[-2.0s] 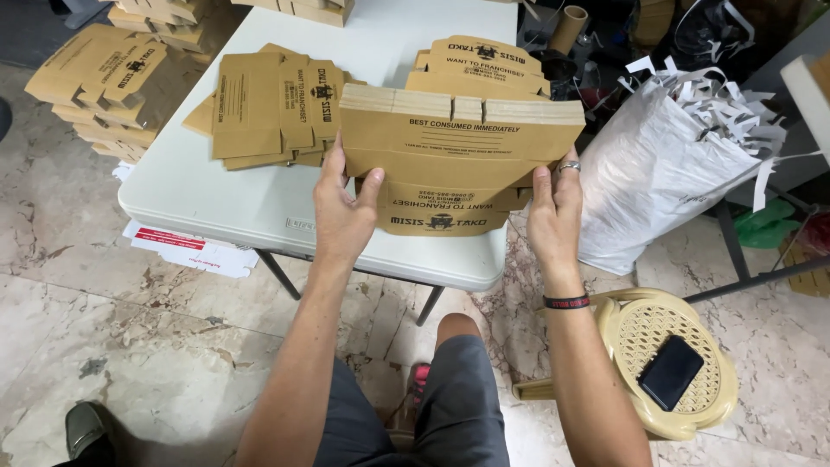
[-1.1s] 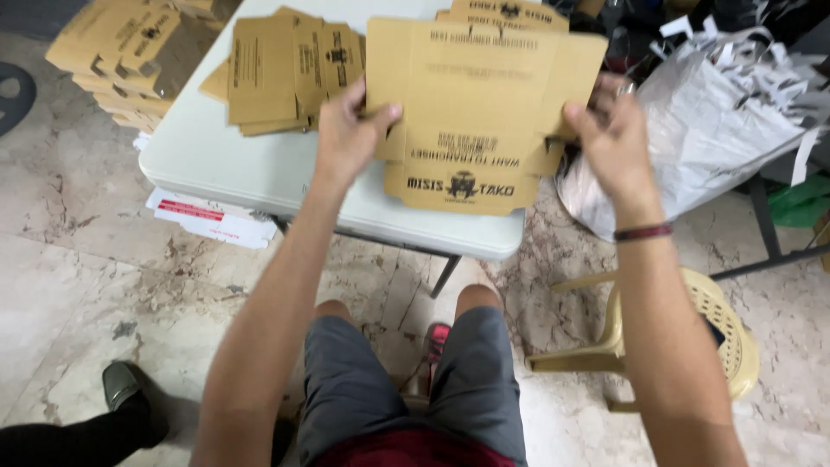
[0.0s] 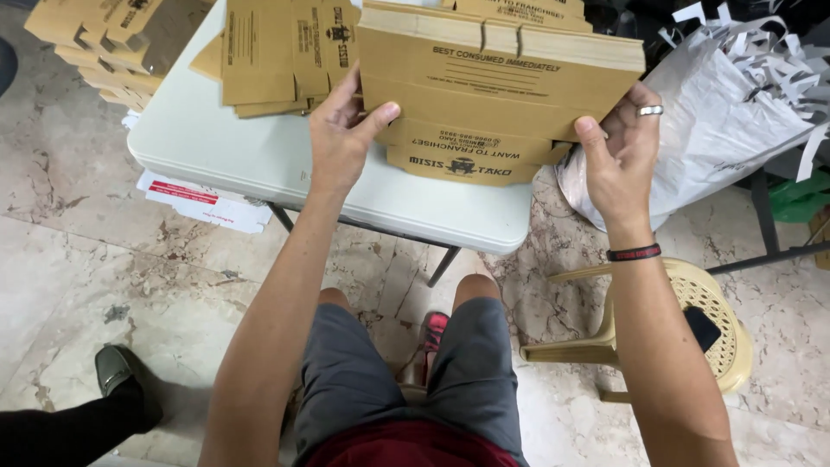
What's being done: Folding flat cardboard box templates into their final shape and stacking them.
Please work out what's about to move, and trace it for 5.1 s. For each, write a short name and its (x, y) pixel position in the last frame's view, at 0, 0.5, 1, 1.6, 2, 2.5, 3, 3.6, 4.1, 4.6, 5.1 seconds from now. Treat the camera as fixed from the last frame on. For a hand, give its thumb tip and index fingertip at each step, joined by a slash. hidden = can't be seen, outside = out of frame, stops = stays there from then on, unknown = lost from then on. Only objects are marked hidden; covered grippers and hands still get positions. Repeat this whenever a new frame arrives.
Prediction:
squared bundle of brown cardboard box templates: (490, 97) (497, 119) (492, 103) (494, 97) (495, 95) (502, 153) outside outside outside stops
left hand: (397, 107)/(365, 52) (413, 128)/(371, 72) (417, 129)/(372, 76) (413, 129)/(371, 80) (419, 129)/(372, 78) (386, 182)/(370, 160) outside (471, 2)/(448, 3) outside (266, 32)/(247, 42) (254, 12)/(245, 34)
right hand: (584, 117)/(618, 82) (582, 125)/(623, 95) (583, 122)/(616, 89) (583, 124)/(616, 89) (584, 124)/(613, 83) (572, 211)/(570, 181) outside (596, 11)/(599, 25) unknown

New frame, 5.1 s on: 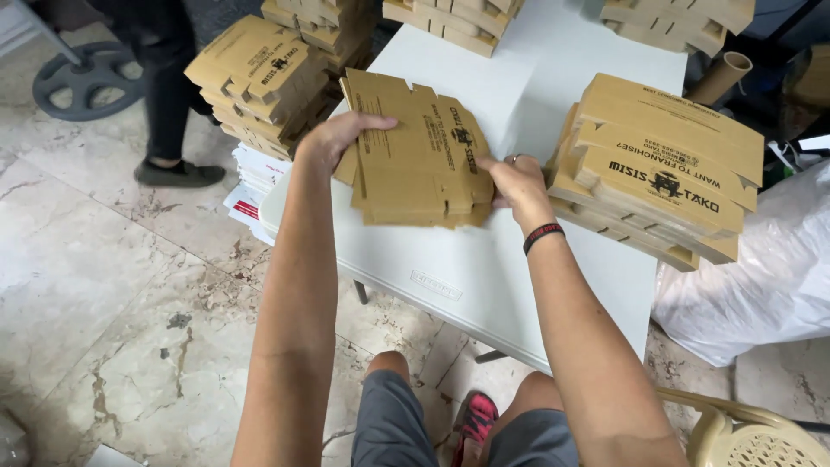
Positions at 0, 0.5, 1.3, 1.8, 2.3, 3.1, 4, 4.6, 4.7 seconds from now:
loose bundle of brown cardboard box templates: (415, 150) (445, 186) (504, 233) (506, 234) (508, 226) (496, 226) (508, 237) (517, 319) (505, 355)
left hand: (409, 122)/(384, 125) (411, 226)/(387, 193) (441, 246)/(422, 200) (446, 245)/(423, 202) (448, 251)/(420, 196) (433, 252)/(423, 209) (428, 256)/(416, 209) (359, 315)/(354, 234) (292, 368)/(372, 298)
right hand: (477, 156)/(502, 165) (499, 174)/(506, 143) (566, 248)/(584, 163) (589, 195)/(583, 188) (641, 158)/(643, 161) (578, 257)/(622, 200) (485, 237)/(514, 102) (510, 308)/(588, 281) (531, 339)/(615, 319)

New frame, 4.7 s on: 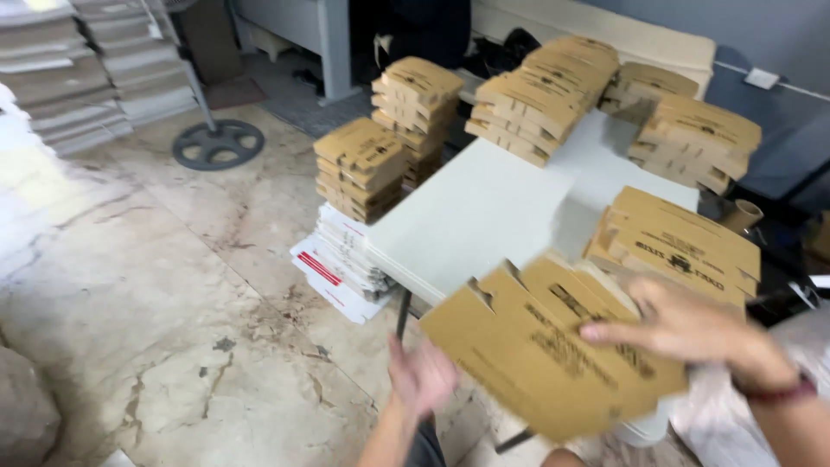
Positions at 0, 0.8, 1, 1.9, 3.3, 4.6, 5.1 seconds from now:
loose bundle of brown cardboard box templates: (558, 348) outside outside outside outside outside outside
left hand: (391, 337)/(452, 304) (464, 445)/(455, 452) (443, 450)/(441, 437) (435, 399)/(409, 430) (394, 417)/(374, 462) (389, 434)/outside (391, 434)/outside
right hand: (579, 337)/(642, 326) (525, 444)/(540, 408) (479, 410)/(491, 435) (432, 443)/(453, 453) outside outside outside

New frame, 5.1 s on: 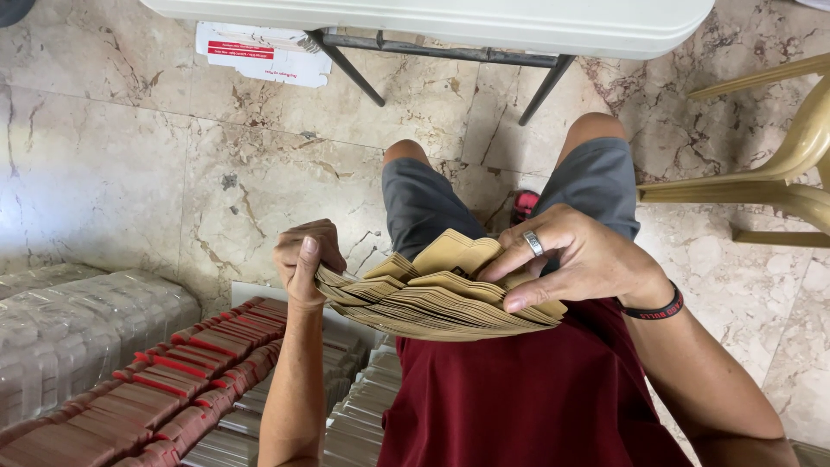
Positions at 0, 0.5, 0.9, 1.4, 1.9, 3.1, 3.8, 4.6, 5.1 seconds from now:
loose bundle of brown cardboard box templates: (434, 291) (436, 286) (423, 277) (422, 276) (410, 278) (421, 279) (426, 277) (417, 275) (417, 275)
left hand: (312, 239)/(339, 276) (314, 234)/(341, 272) (314, 226)/(337, 264) (305, 230)/(323, 269) (304, 230)/(322, 267) (307, 228)/(327, 266) (310, 224)/(330, 262) stops
right hand: (500, 311)/(476, 282) (505, 274)/(470, 238) (499, 300)/(462, 259) (495, 277)/(466, 247) (475, 280)/(435, 246) (479, 254)/(445, 209) (492, 255)/(461, 211) (474, 320)/(440, 253) (476, 297)/(447, 252)

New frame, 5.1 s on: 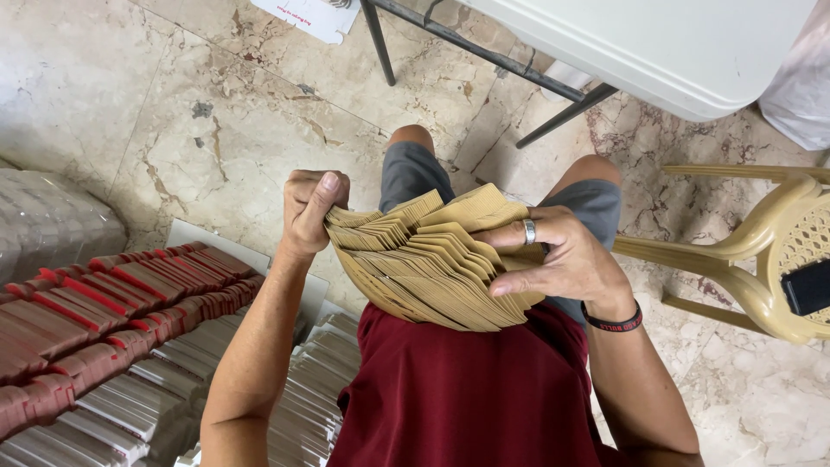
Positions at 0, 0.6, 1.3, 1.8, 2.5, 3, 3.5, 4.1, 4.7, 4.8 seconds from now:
right hand: (490, 294)/(476, 243) (492, 281)/(481, 245) (497, 251)/(481, 216) (482, 309)/(471, 237) (492, 244)/(471, 226) (471, 300)/(459, 223) (477, 288)/(462, 224) (472, 233)/(460, 222) (466, 302)/(449, 227) (468, 300)/(449, 227)

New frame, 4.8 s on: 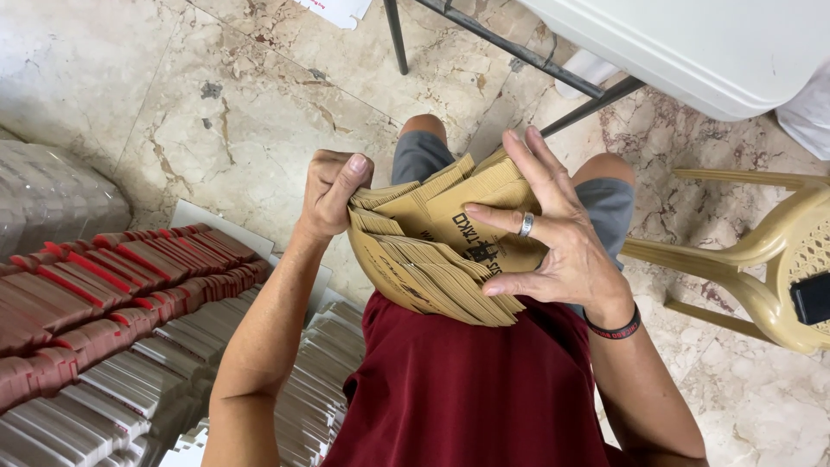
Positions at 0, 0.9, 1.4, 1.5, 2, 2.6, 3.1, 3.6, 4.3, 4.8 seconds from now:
right hand: (485, 289)/(469, 214) (475, 290)/(460, 221) (477, 261)/(468, 211) (482, 231)/(471, 204) (462, 298)/(451, 219) (468, 292)/(451, 226) (475, 235)/(443, 228) (458, 300)/(448, 227) (469, 239)/(461, 208) (447, 303)/(440, 226)

